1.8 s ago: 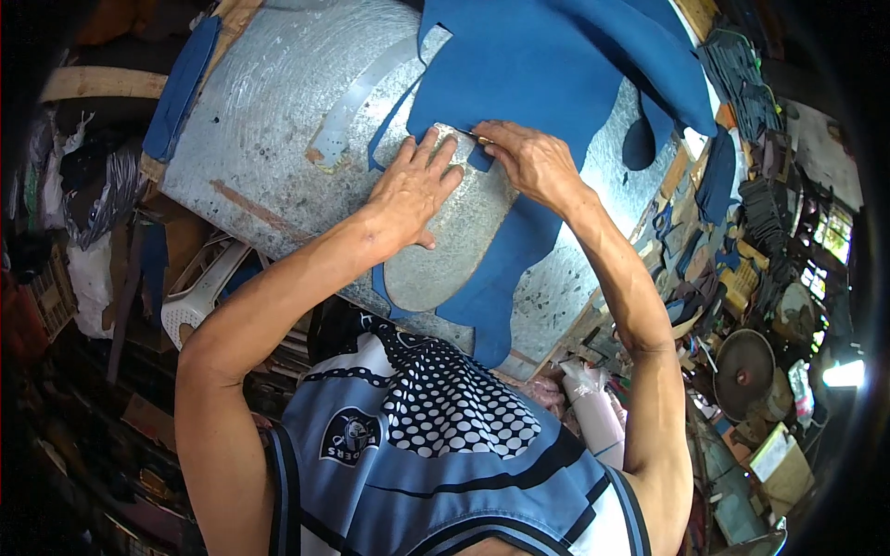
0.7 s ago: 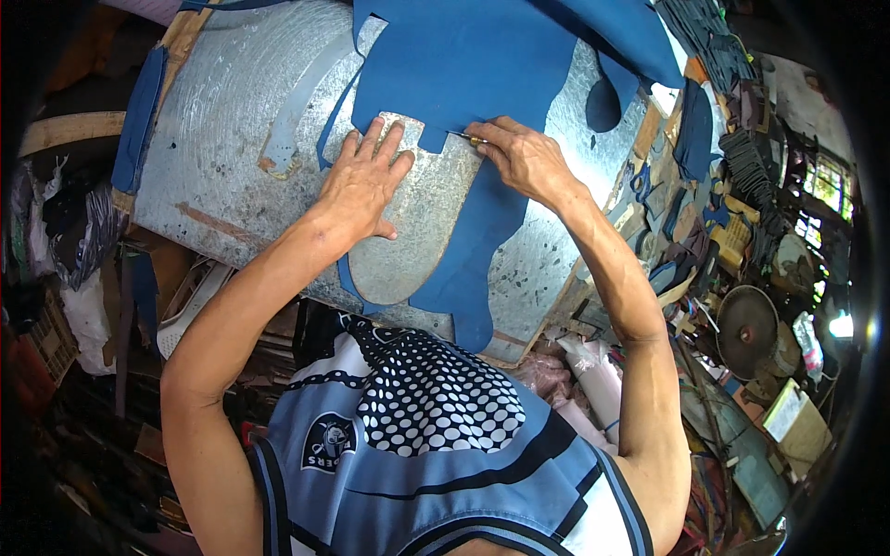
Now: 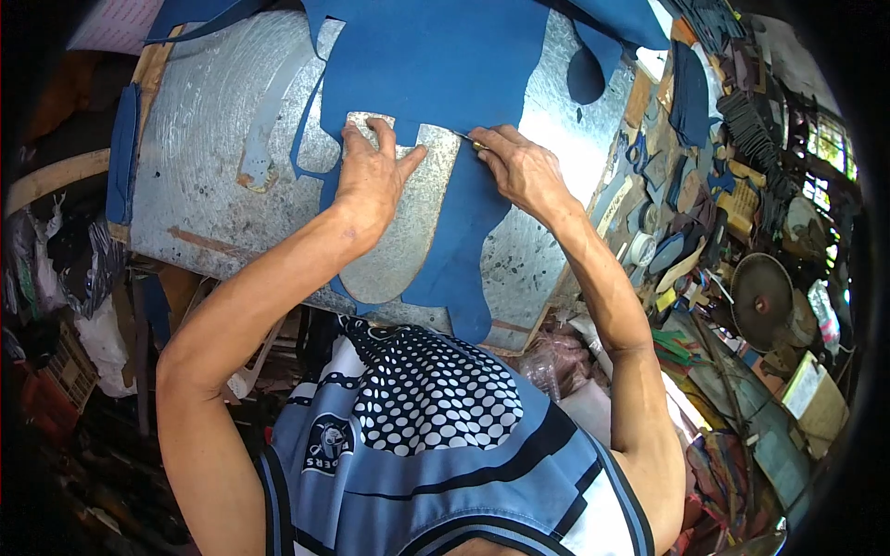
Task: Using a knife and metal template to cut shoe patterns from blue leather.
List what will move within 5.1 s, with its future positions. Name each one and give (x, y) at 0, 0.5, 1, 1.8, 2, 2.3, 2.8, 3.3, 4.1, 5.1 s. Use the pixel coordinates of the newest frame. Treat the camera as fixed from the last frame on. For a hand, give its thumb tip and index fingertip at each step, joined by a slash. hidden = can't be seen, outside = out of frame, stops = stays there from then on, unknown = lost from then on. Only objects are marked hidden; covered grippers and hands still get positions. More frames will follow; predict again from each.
small cutting knife with brass collar: (477, 145) (483, 151) (480, 162) (458, 164) (460, 166) (446, 215) (406, 304) (390, 313) (422, 311) (534, 300)
U-shaped notched metal template: (403, 215) (400, 216) (395, 211) (392, 223) (396, 222) (399, 217) (399, 216) (399, 214) (400, 204) (530, 232)
left hand: (369, 227)/(419, 142) (366, 229)/(415, 143) (365, 225)/(419, 142) (371, 225)/(441, 147) (372, 227)/(445, 148) (373, 226)/(444, 148) (376, 225)/(445, 146) (374, 220)/(445, 142) (341, 264)/(366, 210) (380, 304)/(376, 255)
right hand: (486, 153)/(477, 134) (491, 160)/(485, 141) (478, 171)/(487, 151) (459, 163)/(471, 149) (462, 169)/(472, 154) (446, 223)/(456, 207) (401, 303)/(421, 290) (384, 312)/(407, 302) (416, 315)/(431, 305) (536, 280)/(535, 274)

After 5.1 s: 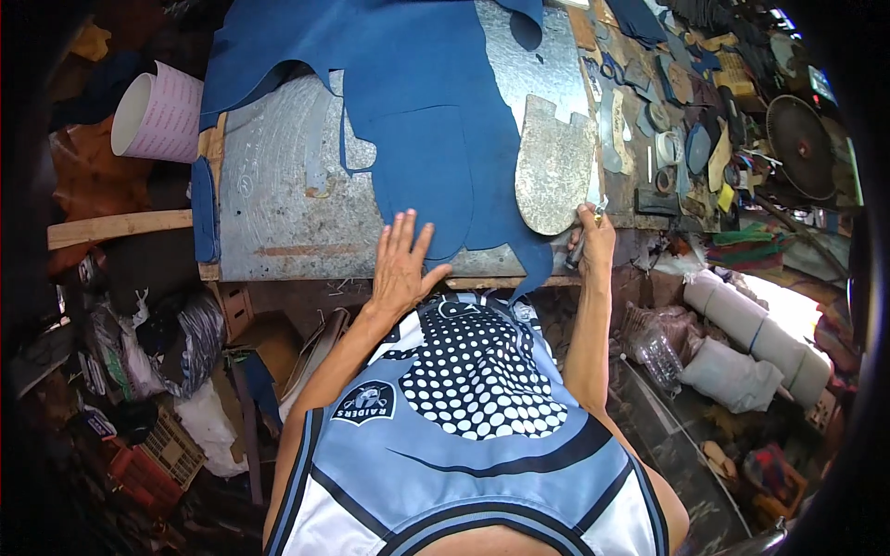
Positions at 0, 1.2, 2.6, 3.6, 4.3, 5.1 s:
small cutting knife with brass collar: (590, 227) (588, 215) (576, 235) (525, 226) (540, 226) (523, 229)
U-shaped blue leather piece: (423, 181) (443, 174) (514, 216) (628, 93) stops
left hand: (449, 269)/(432, 226) (454, 249)/(446, 237) (456, 119)/(447, 99) (465, 217)/(464, 179) (409, 282)/(418, 260) (460, 202)/(456, 168)
right hand: (580, 205)/(580, 205) (576, 206)/(584, 191) (562, 234)/(558, 231) (511, 220)/(505, 220) (527, 219)/(522, 216) (510, 221)/(504, 225)

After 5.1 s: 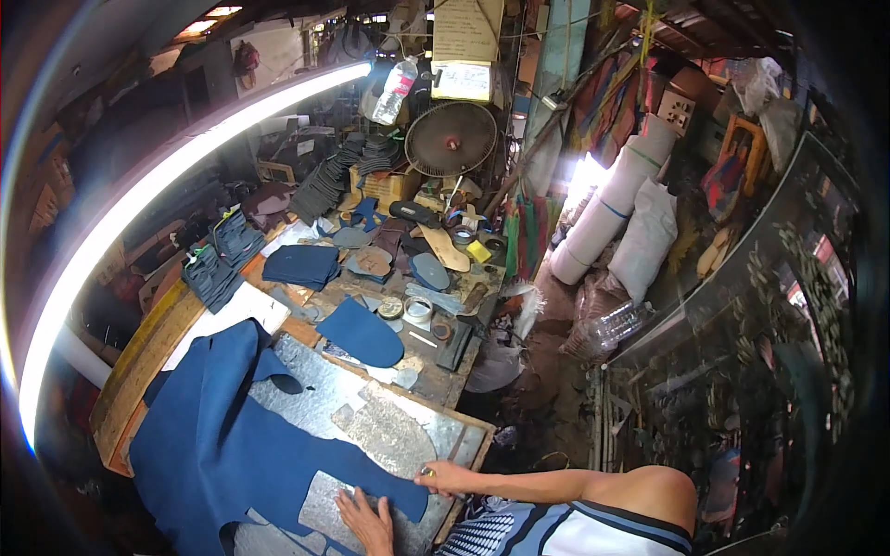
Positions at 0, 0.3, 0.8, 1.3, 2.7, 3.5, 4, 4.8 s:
small cutting knife with brass collar: (427, 473) (428, 487) (431, 494) (429, 484) (448, 431) (457, 400) (423, 405) (380, 361)
U-shaped notched metal template: (387, 431) (387, 431) (387, 431) (387, 431) (385, 436) (389, 404) (373, 414) (308, 353)
left hand: (385, 504)/(360, 493) (379, 484)/(348, 478) (380, 483)/(348, 477) (415, 502)/(385, 493) (452, 496)/(423, 479) (409, 494)/(365, 483) (448, 509)/(410, 500) outside
right hand: (415, 481)/(418, 482) (417, 494)/(420, 496) (423, 505)/(422, 509) (418, 496)/(417, 497) (426, 433)/(431, 419) (430, 393)/(431, 389) (414, 413)/(415, 411) (352, 344)/(354, 342)

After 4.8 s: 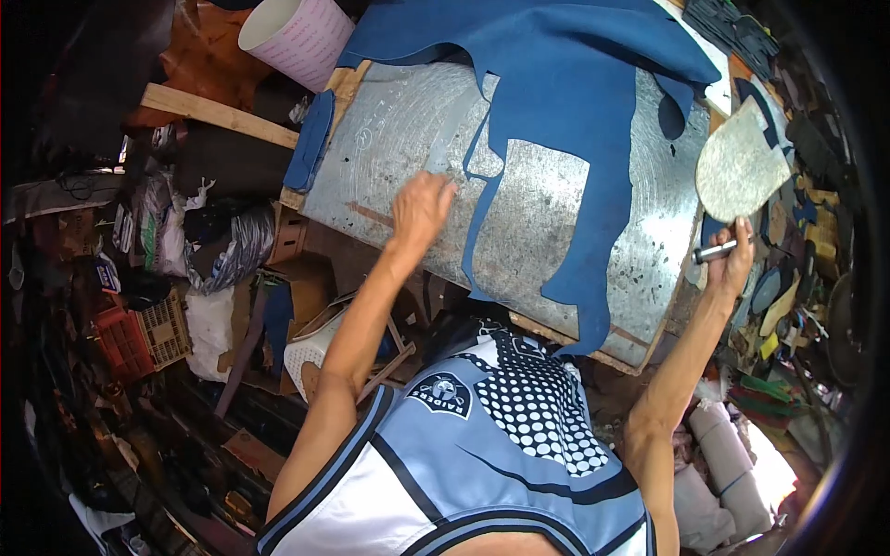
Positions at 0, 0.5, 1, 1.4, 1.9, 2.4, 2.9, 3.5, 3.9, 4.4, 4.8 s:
small cutting knife with brass collar: (720, 250) (572, 292) (553, 283) (536, 276) (557, 282) (553, 288) (553, 290) (627, 348) (630, 355) (603, 330) (578, 302)
U-shaped notched metal template: (738, 167) (684, 160) stops
narrow curved metal template: (445, 136) (449, 141) (512, 194) (505, 192) (539, 196) (541, 205) (541, 207) (716, 276) (669, 283) (620, 254) (591, 231)
left hand: (459, 190)/(447, 184) (449, 153)/(423, 154) (521, 244)/(519, 239) (489, 244)/(492, 229) (337, 170)/(315, 152) (320, 159)/(309, 147) (328, 172)/(313, 153) (364, 163)/(355, 144) (566, 209)/(577, 187) (527, 338)/(551, 320) (577, 237)/(587, 186)
right hand: (738, 218)/(738, 219) (584, 248)/(576, 248) (502, 290)/(530, 267) (528, 270)/(533, 259) (538, 266)/(541, 267) (537, 272)/(538, 275) (536, 274)/(537, 275) (645, 310)/(644, 302) (637, 326)/(641, 321) (595, 313)/(606, 301) (572, 289)/(587, 271)

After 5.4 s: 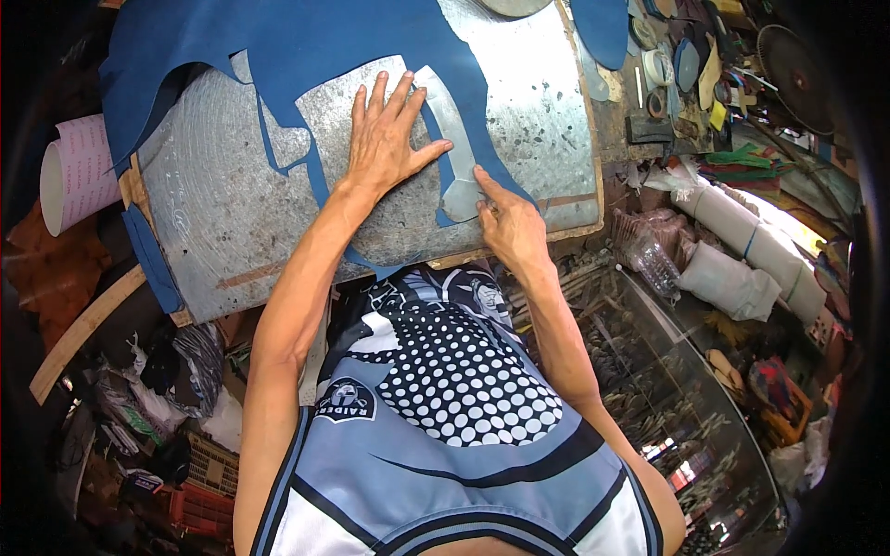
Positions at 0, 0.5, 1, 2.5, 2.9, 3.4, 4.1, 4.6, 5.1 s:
small cutting knife with brass collar: (489, 207) (501, 211) (501, 203) (446, 102) (445, 101) (444, 103) (462, 143) (475, 200) (474, 206)
narrow curved metal template: (453, 139) (458, 137) (458, 133) (468, 184) (470, 183) (467, 183) (463, 127) (466, 135) (469, 144)
left hand: (448, 146)/(423, 90) (451, 142)/(425, 88) (450, 136)/(425, 84) (533, 106)/(475, 78) (532, 110)/(485, 77) (535, 112)/(485, 75) (440, 125)/(457, 110) unknown
right hand: (483, 206)/(480, 170) (486, 208)/(485, 173) (484, 204)/(483, 167) (443, 103)/(438, 82) (442, 103)/(437, 84) (441, 101)/(438, 85) (465, 150)/(466, 131) (473, 202)/(477, 182) (471, 207)/(478, 187)

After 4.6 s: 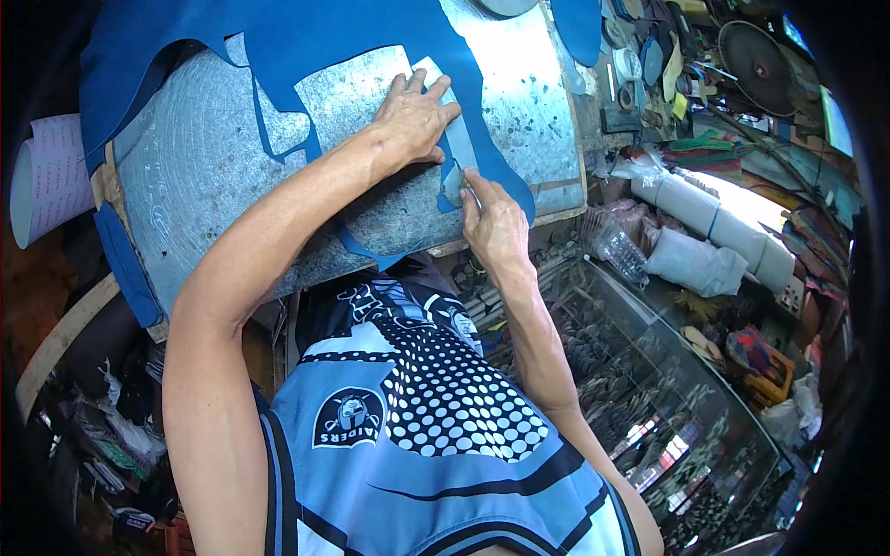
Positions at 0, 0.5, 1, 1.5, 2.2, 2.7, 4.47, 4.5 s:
small cutting knife with brass collar: (470, 192) (468, 198) (448, 195) (438, 218) (451, 224) (462, 222) (474, 203) (475, 202)
narrow curved metal template: (456, 129) (459, 137) (461, 145) (464, 149) (464, 152) (465, 146) (450, 137) (451, 137)
right hand: (469, 193)/(470, 173) (466, 198)/(471, 179) (444, 197)/(460, 182) (434, 216)/(450, 199) (446, 227)/(455, 205) (457, 227)/(460, 203) (500, 204)/(479, 197) (500, 203)/(480, 197)

